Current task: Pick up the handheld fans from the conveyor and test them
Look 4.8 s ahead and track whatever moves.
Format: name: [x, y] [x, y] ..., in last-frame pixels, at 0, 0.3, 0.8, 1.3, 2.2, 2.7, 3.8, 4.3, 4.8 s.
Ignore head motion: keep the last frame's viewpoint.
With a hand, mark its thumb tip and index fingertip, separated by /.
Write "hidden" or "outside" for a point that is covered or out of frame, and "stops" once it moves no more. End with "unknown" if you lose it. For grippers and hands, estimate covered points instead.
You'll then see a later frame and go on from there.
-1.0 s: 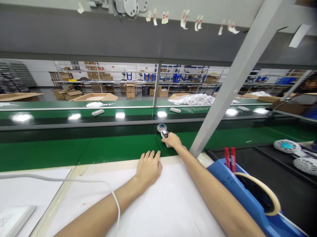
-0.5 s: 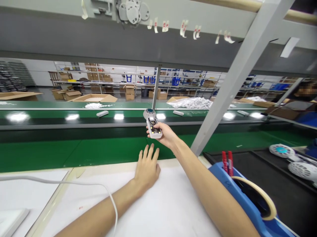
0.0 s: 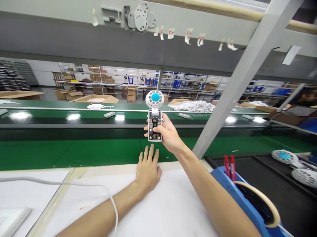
white handheld fan with teal hub: [155, 116] [153, 117] [158, 112] [162, 111] [161, 111] [164, 109] [172, 122] [171, 125] [170, 126]
left hand: [157, 166]/[158, 150] [158, 166]/[156, 157] [158, 166]/[157, 159] [158, 166]/[160, 153] [158, 166]/[156, 160] stops
right hand: [153, 128]/[155, 114] [153, 131]/[153, 114] [156, 129]/[157, 110] [159, 126]/[160, 102] [158, 127]/[160, 102] [160, 126]/[164, 100] [168, 117]/[163, 111] unknown

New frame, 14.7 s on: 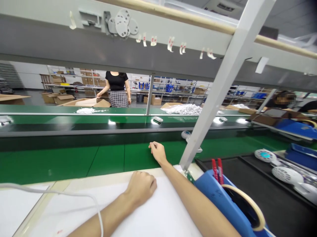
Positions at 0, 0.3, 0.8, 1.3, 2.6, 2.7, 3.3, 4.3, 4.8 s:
white handheld fan with teal hub: [189, 139] [189, 139] [189, 139] [189, 139] [151, 140] [150, 133] [116, 119] [85, 143] [100, 141]
left hand: [152, 179]/[151, 188] [153, 179]/[150, 188] [153, 179]/[151, 188] [152, 179]/[151, 188] [153, 181]/[151, 187] [152, 181]/[151, 187] [151, 170]/[146, 179] [122, 130]/[129, 131] [122, 129]/[128, 133]
right hand: [151, 142]/[149, 148] [151, 142]/[149, 148] [151, 142]/[149, 148] [153, 144]/[150, 148] [152, 146]/[155, 145] [152, 136]/[152, 138] [138, 132]/[142, 117] [120, 154]/[124, 124] [123, 156]/[125, 123]

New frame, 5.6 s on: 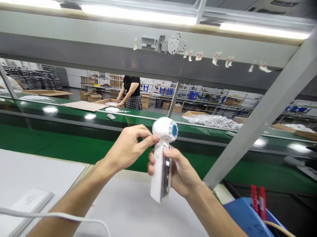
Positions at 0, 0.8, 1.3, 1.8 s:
white handheld fan with teal hub: [162, 158] [222, 136] [153, 140] [155, 152]
left hand: [160, 135]/[157, 142] [147, 126]/[145, 136] [154, 148]/[155, 128] [138, 158]/[138, 147]
right hand: [157, 151]/[153, 142] [167, 133]/[169, 125] [147, 146]/[148, 139] [151, 145]/[159, 141]

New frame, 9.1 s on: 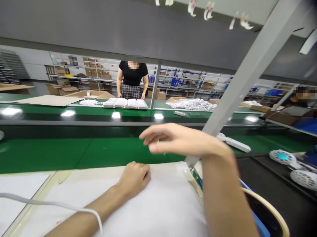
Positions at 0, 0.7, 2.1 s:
white handheld fan with teal hub: hidden [142, 136] [131, 152]
left hand: [147, 171]/[145, 178] [137, 150]/[137, 153] [135, 145]/[133, 147]
right hand: [149, 138]/[146, 133] [139, 137]/[141, 141] unknown

